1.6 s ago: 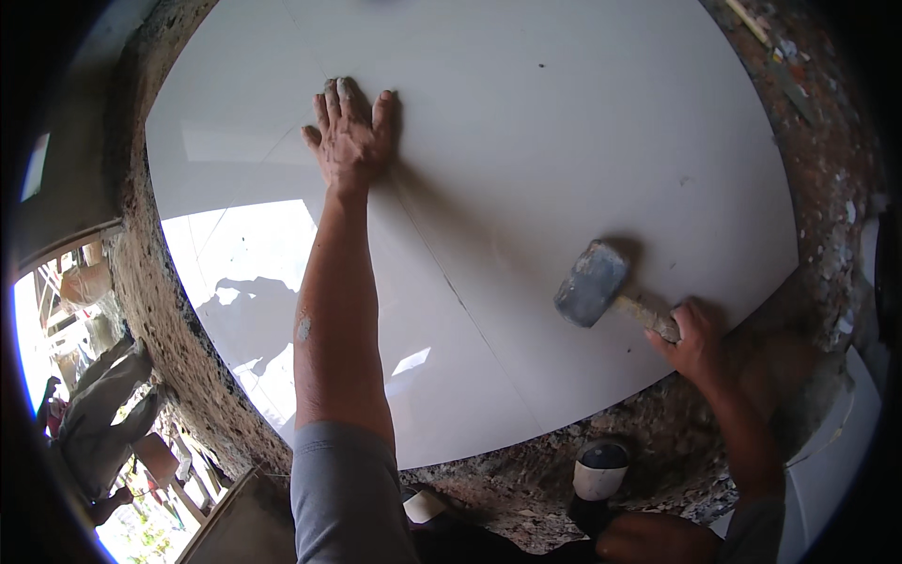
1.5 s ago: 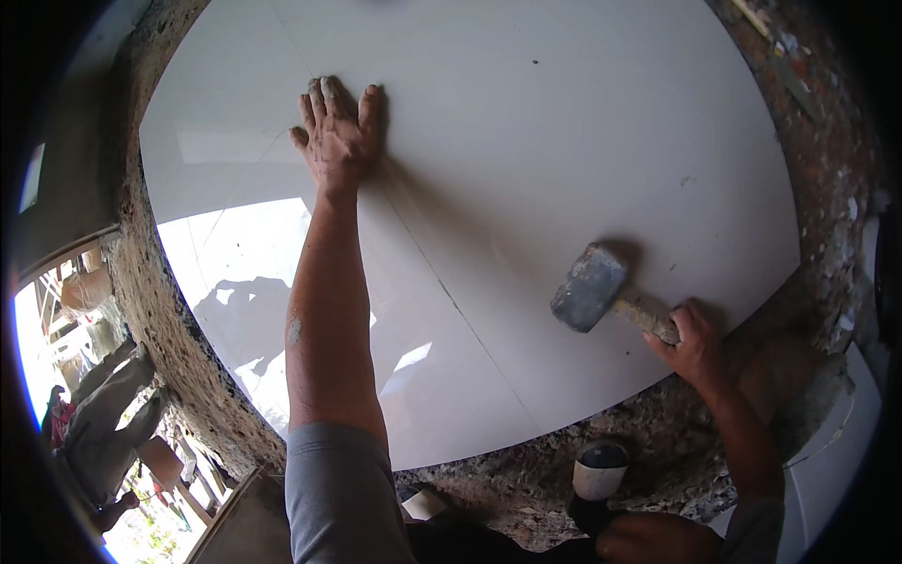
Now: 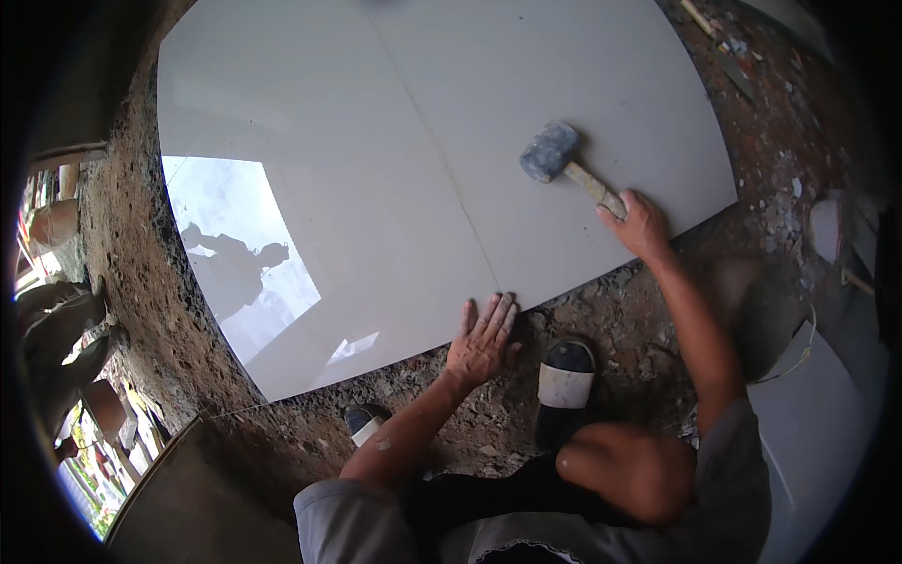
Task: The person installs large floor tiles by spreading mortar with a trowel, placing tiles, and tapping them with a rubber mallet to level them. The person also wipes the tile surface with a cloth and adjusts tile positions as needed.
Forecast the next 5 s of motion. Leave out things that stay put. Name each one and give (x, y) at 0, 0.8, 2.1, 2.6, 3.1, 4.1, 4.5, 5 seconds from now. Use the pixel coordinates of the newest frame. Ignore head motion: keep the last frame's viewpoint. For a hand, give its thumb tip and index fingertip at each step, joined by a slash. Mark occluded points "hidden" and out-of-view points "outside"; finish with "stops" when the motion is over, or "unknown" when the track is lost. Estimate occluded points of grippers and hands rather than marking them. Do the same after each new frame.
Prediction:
rubber mallet with wooden handle: (569, 168) (587, 194) (619, 173) (595, 187) (610, 218) (630, 232) (670, 225) (627, 210)
left hand: (517, 347)/(514, 307) (493, 314)/(500, 271) unknown
right hand: (601, 212)/(623, 200) (612, 265)/(630, 251) (608, 267)/(617, 265) (603, 270)/(615, 273) (604, 293)/(611, 294) (625, 293)/(633, 298) (637, 289)/(639, 291) (613, 289)/(621, 292)

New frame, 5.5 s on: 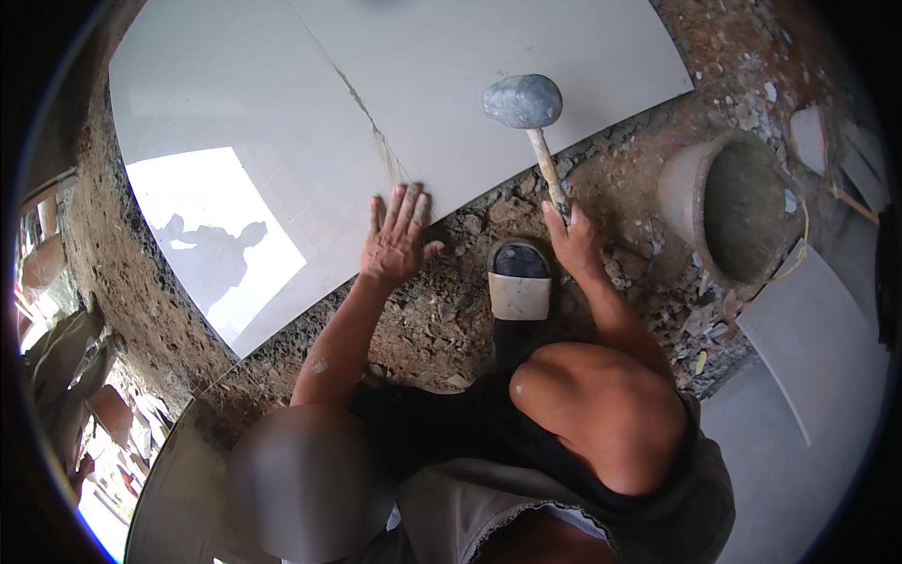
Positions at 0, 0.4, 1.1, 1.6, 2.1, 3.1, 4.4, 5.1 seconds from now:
rubber mallet with wooden handle: (536, 134) (536, 138) (534, 163) (512, 127) (497, 105) (518, 156) (547, 131) (560, 137)
left hand: (443, 240)/(426, 188) (448, 259)/(442, 216) (404, 82)/(372, 53) (405, 75)/(357, 53) (427, 208)/(414, 168) (417, 140)/(375, 78) (465, 263)/(446, 214) (457, 142)/(427, 100)
right hand: (542, 204)/(554, 206) (544, 212)/(558, 218) (548, 223)/(562, 224) (529, 194)/(542, 194) (519, 175)/(531, 176) (540, 216)/(553, 212) (550, 202)/(560, 208) (562, 206)/(573, 216)

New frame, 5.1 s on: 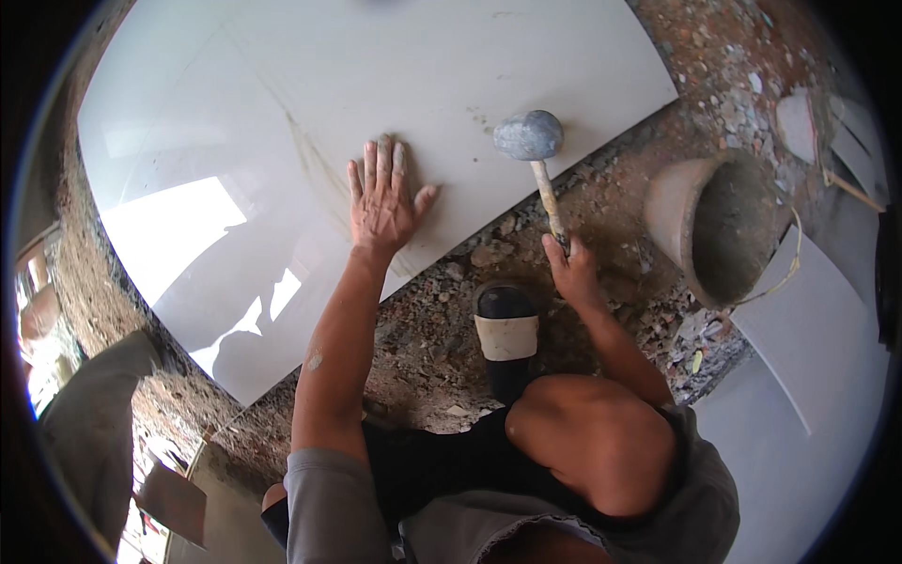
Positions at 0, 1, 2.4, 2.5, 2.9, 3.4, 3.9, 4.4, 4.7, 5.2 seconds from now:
rubber mallet with wooden handle: (538, 165) (542, 171) (561, 162) (563, 168) (528, 173) (507, 184) (504, 168) (520, 175) (629, 477) outside
left hand: (431, 186)/(395, 143) (428, 140)/(389, 107) (449, 292)/(420, 252) (456, 306)/(431, 265) (449, 296)/(428, 260) (424, 214)/(391, 172) (441, 200)/(409, 150) (235, 303)/(229, 284) (257, 524)/(255, 518) outside/(163, 544)
right hand: (545, 240)/(557, 246) (557, 237)/(566, 229) (554, 241)/(562, 243) (554, 248)/(561, 250) (534, 257)/(544, 259) (521, 262)/(534, 259) (516, 246)/(525, 248) (546, 263)/(565, 271) (618, 540)/(633, 529) outside

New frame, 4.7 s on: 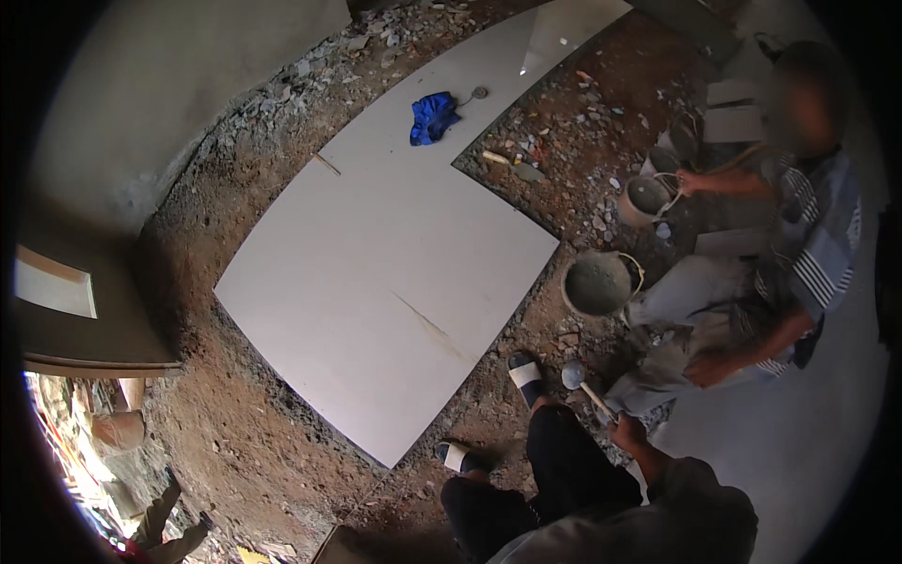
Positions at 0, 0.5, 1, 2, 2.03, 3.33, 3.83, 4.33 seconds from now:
rubber mallet with wooden handle: (585, 388) (605, 449) (618, 387) hidden hidden (632, 70) (555, 57) (530, 91)
left hand: (405, 529)/(400, 534) (332, 537)/(334, 531) (399, 479)/(394, 484) (473, 201)/(456, 218) (474, 190)/(456, 206) (625, 177)/(627, 190) (644, 187)/(645, 202) (525, 194)/(520, 206)
right hand: (606, 423)/(617, 421) (617, 478)/(625, 478) (614, 420)/(621, 423) (699, 287)/(695, 290) (703, 280)/(698, 281) (651, 80)/(658, 87) (582, 57)/(584, 59) (537, 97)/(535, 96)

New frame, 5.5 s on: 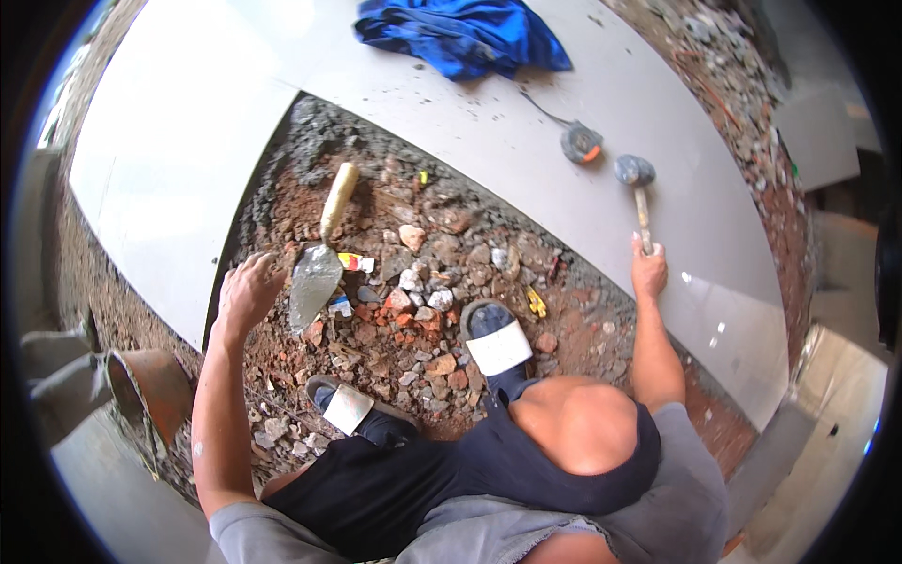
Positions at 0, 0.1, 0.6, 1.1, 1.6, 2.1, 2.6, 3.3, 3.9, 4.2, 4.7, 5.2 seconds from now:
pointed trowel with wooden handle: (323, 254) (323, 254) (323, 254) (390, 269) (372, 128) (521, 213) (482, 199) (531, 225) (423, 239) (304, 268) (220, 331) (246, 220)
left hand: (282, 276)/(270, 256) (289, 270)/(277, 250) (285, 308)/(271, 289) (248, 331)/(240, 316) (248, 326)/(242, 309) (251, 324)/(244, 308) (258, 320)/(250, 304) (273, 316)/(263, 299) (256, 341)/(249, 331) (228, 372)/(229, 373) (221, 379)/(227, 380) (225, 395)/(223, 397)
right hand: (636, 237)/(648, 250) (637, 228)/(649, 241) (389, 219)/(366, 202) (439, 275)/(442, 264) (425, 165)/(436, 151) (544, 255)/(556, 246) (513, 242)/(523, 233) (543, 274)/(557, 266) (466, 275)/(480, 262) (360, 273)/(357, 256) (252, 309)/(252, 303) (281, 187)/(278, 183)

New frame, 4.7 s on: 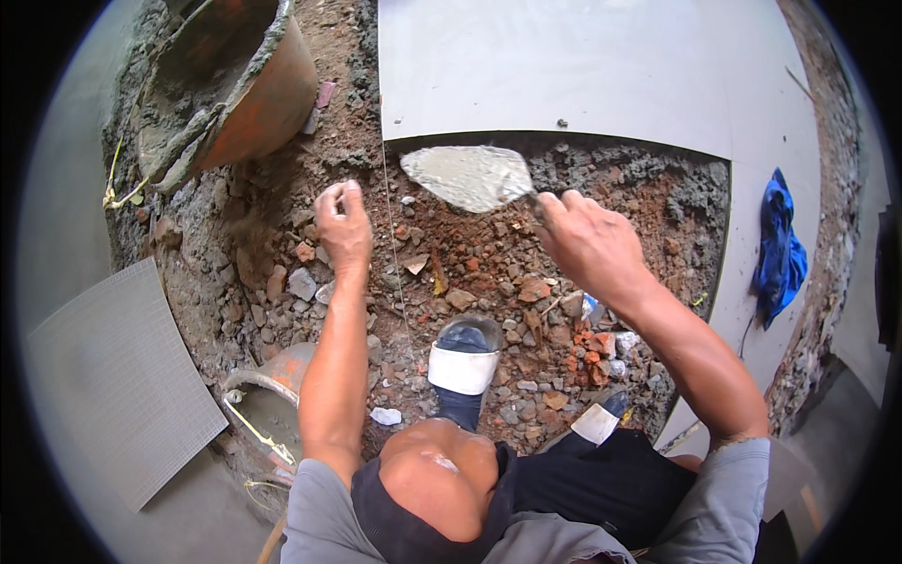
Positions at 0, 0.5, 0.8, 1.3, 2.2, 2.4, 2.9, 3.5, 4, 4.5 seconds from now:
pointed trowel with wooden handle: (490, 182) (645, 169) (720, 187) (742, 240) (687, 287) (659, 319) (570, 384) (717, 414) (565, 384) (559, 388)
left hand: (351, 182)/(347, 187) (323, 197)/(310, 192) (332, 196)/(316, 189) (335, 197)/(316, 188) (398, 185)/(387, 167) (406, 207)/(392, 189) (552, 224)/(530, 214) (731, 342)/(711, 319) (530, 121)/(496, 97) (334, 131)/(331, 147)
right hand: (558, 224)/(557, 214) (682, 199)/(676, 187) (742, 227)/(746, 210) (751, 288)/(759, 273) (672, 332)/(677, 340) (638, 369)/(640, 370) (578, 421)/(570, 415) (721, 395)/(733, 347) (581, 419)/(588, 400) (580, 417)/(586, 405)

